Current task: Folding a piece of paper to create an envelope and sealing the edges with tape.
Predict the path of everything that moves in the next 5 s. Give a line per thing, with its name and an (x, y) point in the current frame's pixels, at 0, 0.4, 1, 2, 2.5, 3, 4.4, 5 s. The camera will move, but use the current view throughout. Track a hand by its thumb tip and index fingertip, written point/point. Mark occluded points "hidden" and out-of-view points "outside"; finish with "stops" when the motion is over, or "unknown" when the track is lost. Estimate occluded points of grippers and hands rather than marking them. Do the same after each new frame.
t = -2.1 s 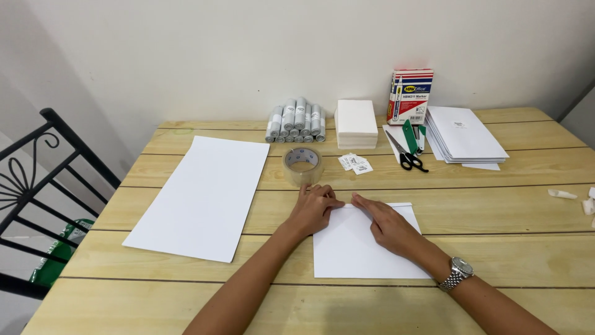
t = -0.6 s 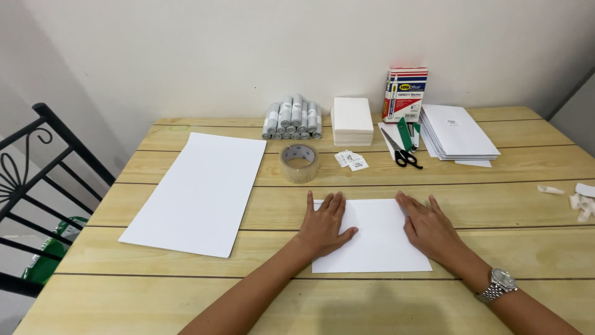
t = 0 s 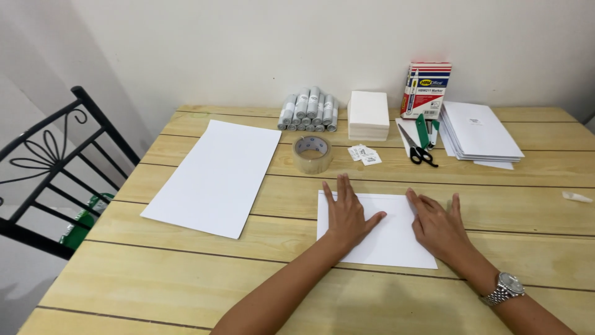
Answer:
folded white paper envelope: (373, 228) (377, 229) (371, 236) (356, 239) (374, 234) (376, 244) (383, 239) (383, 239)
roll of clear packing tape: (312, 154) (312, 154) (312, 154) (312, 154) (312, 154) (312, 154) (316, 148) (362, 188)
left hand: (385, 214)/(351, 194) (360, 216)/(324, 196) (348, 226)/(318, 180) (326, 202)/(325, 201) (324, 204)/(324, 202) (330, 273)/(322, 273) (319, 169)/(322, 156) (379, 216)/(362, 209)
right hand: (419, 216)/(409, 194) (419, 218)/(410, 195) (378, 197)/(378, 193) (414, 193)/(412, 196) (401, 181)/(400, 179) (353, 193)/(354, 183) (368, 231)/(361, 204) (385, 182)/(377, 167)

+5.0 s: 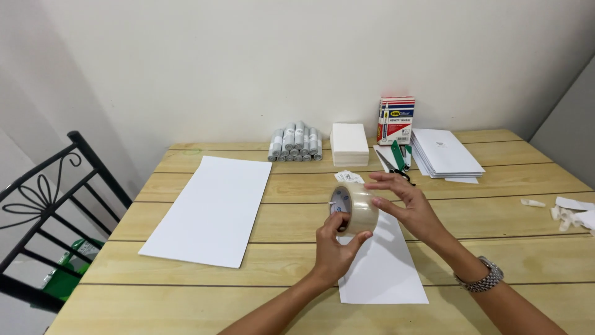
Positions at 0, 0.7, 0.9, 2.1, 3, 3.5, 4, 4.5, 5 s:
roll of clear packing tape: (354, 207) (359, 213) (360, 215) (374, 254) (360, 259) (362, 254) (366, 263) stops
left hand: (371, 231)/(355, 226) (376, 233)/(361, 231) (377, 228)/(364, 226) (364, 212)/(365, 205) (342, 209)/(344, 209) (357, 218)/(356, 213) (371, 226)/(356, 221) (366, 224)/(350, 224) (372, 228)/(361, 227)
right hand: (373, 200)/(365, 187) (367, 192)/(369, 191) (369, 187)/(370, 189) (379, 208)/(379, 210) (372, 220)/(372, 221) (374, 216)/(380, 223) (374, 222)/(380, 230) stops

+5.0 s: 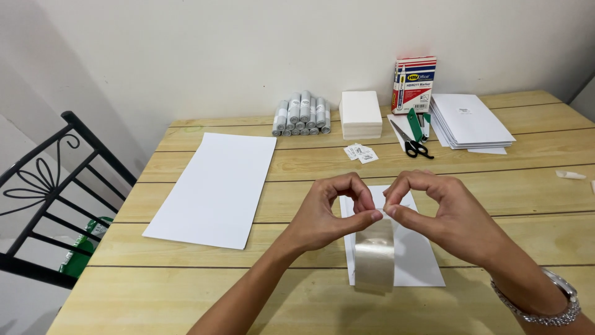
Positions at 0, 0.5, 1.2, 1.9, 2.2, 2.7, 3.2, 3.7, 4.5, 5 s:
roll of clear packing tape: (374, 256) (371, 259) (376, 261) (383, 259) (384, 258) (380, 263) (389, 263) (387, 260) (384, 251) (383, 248)
left hand: (382, 215)/(369, 212) (383, 217)/(372, 205) (379, 216)/(363, 215) (384, 223)/(370, 208) (384, 216)/(369, 213) (381, 222)/(365, 222) (367, 211)/(359, 209) (359, 194)/(358, 195) (354, 177)/(364, 179) (338, 165)/(322, 180)
right hand: (384, 208)/(392, 217) (385, 208)/(393, 217) (384, 210)/(391, 218) (393, 208)/(401, 215) (391, 211)/(396, 218) (388, 217)/(392, 222) (393, 217)/(400, 225) (395, 210)/(403, 220) (394, 201)/(403, 211) (395, 201)/(403, 210)

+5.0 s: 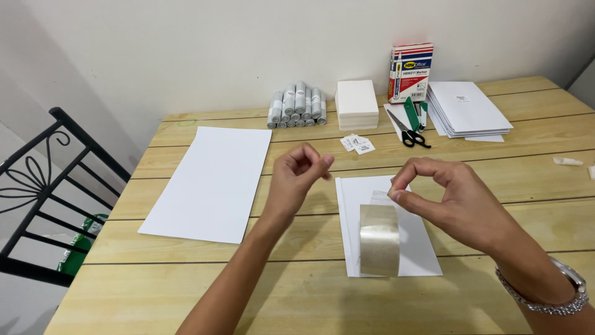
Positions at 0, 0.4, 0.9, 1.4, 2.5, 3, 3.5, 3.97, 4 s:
roll of clear packing tape: (379, 240) (380, 241) (379, 239) (380, 239) (370, 219) (379, 208) (379, 174) (386, 181) (386, 180)
left hand: (332, 157)/(317, 172) (319, 155)/(327, 141) (324, 157)/(316, 162) (330, 166)/(319, 148) (374, 182)/(370, 165) (383, 169)/(382, 166) (389, 137)/(388, 135) stops
right hand: (391, 192)/(400, 201) (393, 191)/(400, 199) (392, 191)/(399, 199) (392, 190)/(398, 198) (381, 173)/(386, 178) (394, 170)/(391, 166) (385, 185)/(408, 155) (386, 187)/(388, 191) (386, 186)/(390, 191)

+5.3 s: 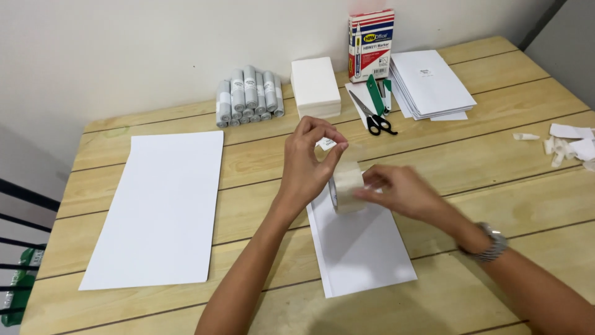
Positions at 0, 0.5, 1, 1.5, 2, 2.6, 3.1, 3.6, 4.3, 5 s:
roll of clear packing tape: (347, 188) (345, 194) (342, 193) (347, 198) (345, 209) (341, 210) stops
black-handled scissors: (372, 117) (372, 117) (372, 117) (369, 118) (367, 118) (390, 137) (404, 151) (395, 153) (399, 153) (403, 154)
left hand: (345, 144)/(343, 142) (341, 148)/(338, 146) (344, 151)/(343, 148) (353, 157)/(351, 154) (349, 161)/(349, 155) (330, 159)/(339, 155) (335, 149)/(342, 154) (335, 150)/(339, 154) (331, 149)/(339, 153) (337, 150)/(334, 154)

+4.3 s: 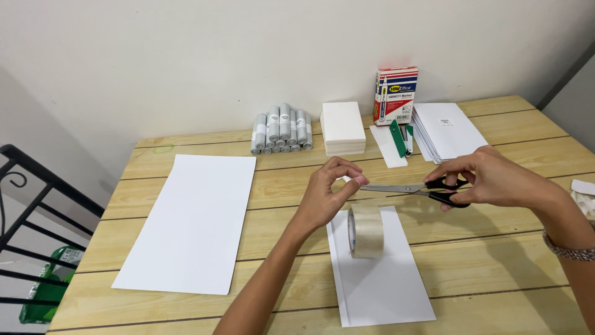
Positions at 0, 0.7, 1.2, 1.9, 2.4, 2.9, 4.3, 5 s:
roll of clear packing tape: (365, 233) (364, 232) (364, 234) (373, 237) (372, 227) (325, 198) (288, 190) (288, 190)
black-handled scissors: (421, 190) (425, 191) (420, 191) (431, 200) (422, 219) (425, 198) (405, 194) (418, 207)
small strip of clear tape: hidden hidden (323, 178) (345, 184) (353, 181) hidden hidden (363, 234)
left hand: (361, 178)/(368, 183) (365, 180)/(362, 183) (368, 220)/(322, 185) (373, 229)/(347, 192) (367, 230)/(348, 190) (321, 212)/(315, 173) (316, 218)/(312, 183) (344, 291)/(351, 237)
right hand: (453, 198)/(427, 186) (453, 200)/(429, 186) (439, 208)/(427, 188) (451, 215)/(437, 200) (429, 242)/(424, 219) (433, 220)/(433, 203) (407, 201)/(407, 190) (372, 230)/(374, 225)

